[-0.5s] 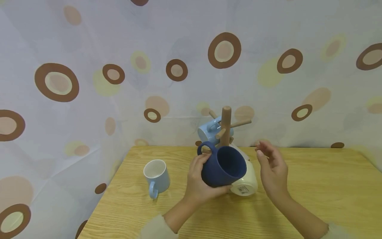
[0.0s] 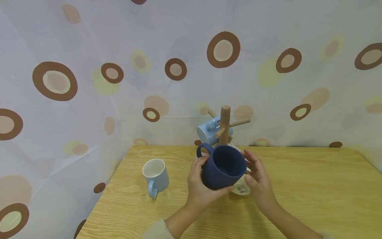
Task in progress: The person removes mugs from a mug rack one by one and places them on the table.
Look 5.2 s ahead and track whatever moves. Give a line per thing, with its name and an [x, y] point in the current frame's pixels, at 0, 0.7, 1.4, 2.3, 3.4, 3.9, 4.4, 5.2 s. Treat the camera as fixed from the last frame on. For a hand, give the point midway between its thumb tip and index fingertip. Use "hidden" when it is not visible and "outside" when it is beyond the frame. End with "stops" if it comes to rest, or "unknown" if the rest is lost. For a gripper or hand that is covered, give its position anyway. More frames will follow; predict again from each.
dark blue mug: [223, 167] [227, 169] [233, 175] [232, 194] [231, 206] [232, 205] [225, 202] [194, 188]
left hand: [225, 169] [228, 170] [210, 165] [216, 175] [208, 193] [212, 196] [206, 200] [185, 192]
right hand: [247, 158] [232, 167] [239, 168] [236, 183] [234, 191] [236, 190] [233, 186] [251, 152]

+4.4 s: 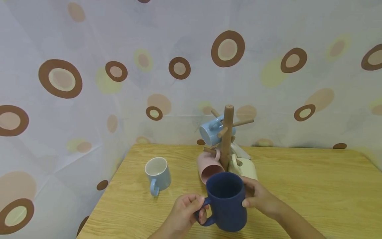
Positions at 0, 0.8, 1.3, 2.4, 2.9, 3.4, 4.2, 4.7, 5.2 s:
dark blue mug: [227, 202] [197, 187] [183, 177] [185, 173] stops
left hand: [209, 199] [187, 191] [178, 184] [186, 177] stops
right hand: [236, 186] [254, 152] [262, 128] [250, 124] stops

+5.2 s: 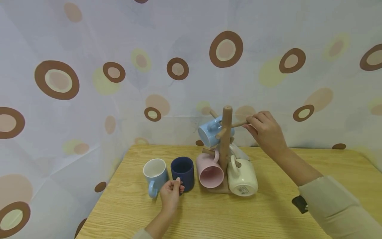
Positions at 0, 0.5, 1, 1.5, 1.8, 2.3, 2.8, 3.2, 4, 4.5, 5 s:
light blue mug: [211, 132] [211, 132] [211, 132] [211, 132] [211, 132] [211, 132] [211, 132] [211, 130] [215, 138] [217, 139] [220, 141]
wooden mug rack: [224, 147] [224, 147] [224, 147] [224, 147] [224, 147] [224, 147] [225, 147] [226, 146] [235, 134] [238, 132] [241, 132]
left hand: [185, 178] [185, 181] [185, 183] [182, 179] [188, 169] [218, 144] [226, 138] [230, 139] [248, 142] [253, 141] [258, 140]
right hand: [247, 124] [247, 124] [247, 124] [247, 124] [247, 124] [247, 124] [247, 124] [248, 123] [254, 121] stops

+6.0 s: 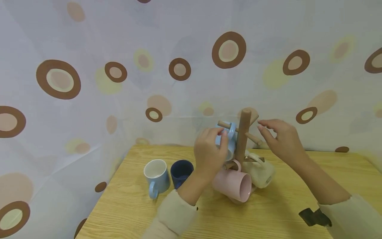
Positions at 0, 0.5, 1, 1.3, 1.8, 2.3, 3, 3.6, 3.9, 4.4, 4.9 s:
light blue mug: [226, 143] [226, 143] [222, 143] [222, 143] [222, 143] [223, 144] [221, 140] [213, 136] [210, 137] [205, 140] [207, 147]
left hand: [229, 132] [215, 130] [222, 135] [222, 136] [224, 137] [224, 138] [222, 137] [213, 134] [210, 135] [206, 137] [209, 142]
right hand: [261, 125] [254, 137] [254, 142] [254, 142] [255, 143] stops

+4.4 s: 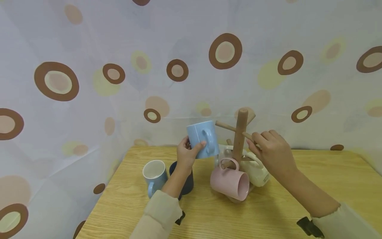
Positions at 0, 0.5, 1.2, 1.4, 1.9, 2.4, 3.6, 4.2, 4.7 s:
light blue mug: [203, 139] [205, 146] [210, 152] [212, 154] [218, 156] [221, 158] [254, 177] [278, 187] [292, 183]
left hand: [204, 137] [207, 142] [212, 147] [213, 149] [219, 154] [222, 156] [224, 141] [224, 127] [224, 126]
right hand: [254, 141] [254, 141] [236, 156] [231, 156] [229, 162] [234, 165] [277, 191] [306, 203] unknown

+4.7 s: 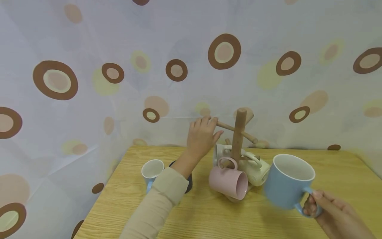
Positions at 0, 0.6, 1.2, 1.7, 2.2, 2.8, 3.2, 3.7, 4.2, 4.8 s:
light blue mug: [290, 182] [304, 178] [304, 181] [304, 183] stops

